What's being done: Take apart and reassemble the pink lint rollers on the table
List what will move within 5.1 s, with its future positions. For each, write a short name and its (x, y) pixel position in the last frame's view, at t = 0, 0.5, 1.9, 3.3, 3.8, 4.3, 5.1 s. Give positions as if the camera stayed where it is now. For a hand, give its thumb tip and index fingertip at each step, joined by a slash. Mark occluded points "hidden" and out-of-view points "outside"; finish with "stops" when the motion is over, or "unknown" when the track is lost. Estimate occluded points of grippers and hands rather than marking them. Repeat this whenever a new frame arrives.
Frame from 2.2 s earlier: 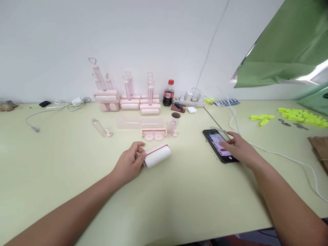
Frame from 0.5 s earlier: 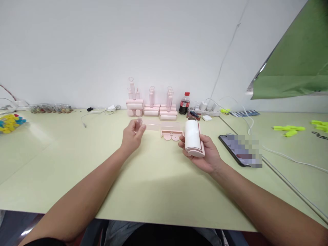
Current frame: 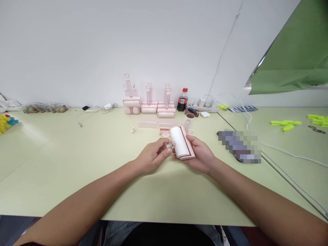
pink lint roller head with white roll: (182, 143) (181, 144) (180, 148) (171, 135) (172, 136) (170, 135) (169, 134)
clear pink roller handle: (169, 145) (169, 146) (167, 150) (157, 141) stops
white earbud: hidden hidden hidden hidden hidden (202, 211) (185, 195)
left hand: (171, 150)/(172, 144) (171, 153)/(172, 145) (170, 153)/(173, 151) (163, 141)/(165, 142) stops
right hand: (184, 134)/(173, 136) (181, 139)/(174, 139) (178, 146)/(175, 134) unknown

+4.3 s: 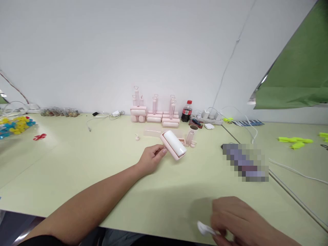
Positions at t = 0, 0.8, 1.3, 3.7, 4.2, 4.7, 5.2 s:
white earbud: (204, 228) (187, 209) (187, 209) hidden hidden hidden hidden
right hand: (214, 234)/(217, 237) (199, 214)/(200, 219) (199, 213)/(201, 218) unknown

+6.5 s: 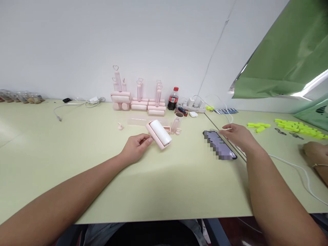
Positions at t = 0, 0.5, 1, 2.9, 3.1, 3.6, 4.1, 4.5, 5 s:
pink lint roller head with white roll: (159, 134) (159, 134) (159, 134) (176, 136) (182, 135) (195, 135) (202, 146) stops
clear pink roller handle: (147, 139) (145, 139) (146, 140) (156, 150) (159, 148) (168, 141) (176, 149) stops
pink heart-loop handle cap: (120, 126) (120, 126) (120, 126) hidden hidden (151, 143) (156, 151) (158, 153) (158, 153)
left hand: (152, 139)/(153, 141) (152, 140)/(152, 141) (152, 140)/(152, 141) (137, 126)/(140, 121) (121, 129)/(124, 127) (155, 138)/(150, 142) (159, 148)/(154, 160) (161, 148)/(157, 163) (162, 149)/(157, 162)
right hand: (219, 132)/(222, 130) (219, 139)/(223, 136) (228, 154)/(230, 148) (157, 142)/(159, 148) (163, 140)/(161, 143) (176, 138)/(169, 136) (166, 147)/(162, 147) stops

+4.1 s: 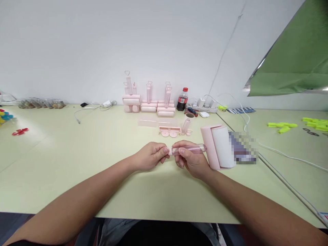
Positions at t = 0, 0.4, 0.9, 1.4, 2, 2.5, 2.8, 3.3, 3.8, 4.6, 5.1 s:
pink lint roller head with white roll: (217, 147) (217, 146) (216, 146) (218, 144) (183, 126) (162, 142) (160, 143) (160, 144) (160, 145) (167, 136) (141, 135)
clear pink roller handle: (189, 150) (188, 150) (189, 151) (191, 149) (184, 142) (179, 164) (177, 165) (177, 165) (177, 165) (178, 157) (143, 123)
pink heart-loop handle cap: (170, 151) (171, 153) (172, 154) (172, 152) (183, 167) (192, 178) (190, 180) (191, 181) (191, 180) (188, 175) (144, 114)
translucent roller cover: (148, 123) (148, 123) (148, 123) (148, 123) (148, 123) (148, 122) (152, 130) (152, 134) (153, 137) (164, 130) (141, 138)
left hand: (171, 149)/(166, 161) (174, 149)/(169, 163) (175, 149)/(169, 163) (173, 149)/(169, 161) (146, 127)/(150, 117) (147, 127)/(147, 122) (151, 135)/(151, 128) (149, 140)/(151, 131) (150, 142)/(152, 134) (157, 150)/(159, 132) (132, 130)/(133, 129)
right hand: (178, 148)/(174, 148) (180, 148)/(174, 149) (179, 147)/(173, 150) (178, 147)/(172, 149) (172, 149)/(176, 147) (165, 157)/(169, 160) (166, 156)/(169, 161) (165, 157)/(170, 163) (165, 156)/(170, 162) (171, 144)/(165, 151) (170, 149)/(163, 151)

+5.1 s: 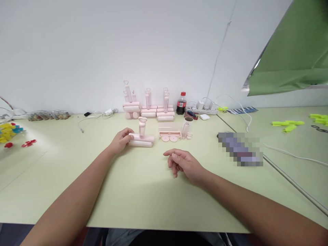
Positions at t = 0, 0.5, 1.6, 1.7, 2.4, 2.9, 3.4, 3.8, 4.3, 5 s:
pink lint roller head with white roll: (141, 141) (135, 134) (132, 122) stops
clear pink roller handle: (142, 129) (133, 121) (128, 113) (128, 110) stops
pink heart-loop handle cap: (142, 120) (131, 112) (125, 103) stops
translucent roller cover: (141, 144) (136, 136) (135, 124) (135, 123) (131, 123) stops
clear pink roller handle: (185, 130) (185, 130) (185, 130) (185, 130) (185, 130) (187, 126) (159, 148) (156, 146) hidden hidden
white lint paper roll: (189, 124) (189, 124) (189, 124) (189, 124) (189, 124) (189, 124) (189, 124) (188, 125) (189, 122) (188, 134)
left hand: (133, 136)/(134, 135) (128, 131)/(128, 128) (137, 129)/(136, 122) (137, 128)/(136, 121) (186, 120)/(186, 120) (185, 117)/(178, 120) (153, 141)/(145, 145) (162, 137)/(163, 137) unknown
right hand: (170, 154)/(164, 157) (167, 159)/(163, 160) (163, 168)/(160, 167) (164, 168)/(160, 167) (161, 167)/(158, 165) (174, 148)/(174, 153) (183, 136)/(181, 124) (185, 130)/(184, 120) (192, 124)/(192, 123) (196, 129)/(201, 138)

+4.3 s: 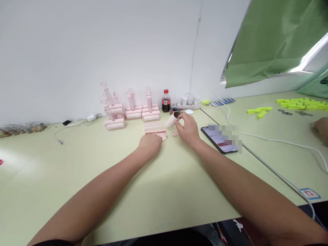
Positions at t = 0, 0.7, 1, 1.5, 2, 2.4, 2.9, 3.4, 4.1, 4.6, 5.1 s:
white lint paper roll: (173, 120) (171, 132) (163, 139) (162, 140) (162, 138) (163, 137) (140, 133) (143, 138) (152, 142) (153, 140) (147, 135)
round pink roll end cap: (163, 137) (163, 137) (163, 137) (163, 137) (163, 137) (163, 137) (163, 137) (165, 144) (164, 141) (165, 139) (159, 130)
right hand: (176, 122)/(176, 120) (178, 127)/(185, 135) (172, 133)/(175, 140) (171, 134)/(172, 141) (171, 133)/(167, 135) (171, 132)/(169, 135) (164, 144)/(162, 138) (168, 148)/(164, 145) (165, 143)/(166, 137) (166, 141)/(166, 136) (169, 140)/(176, 121)

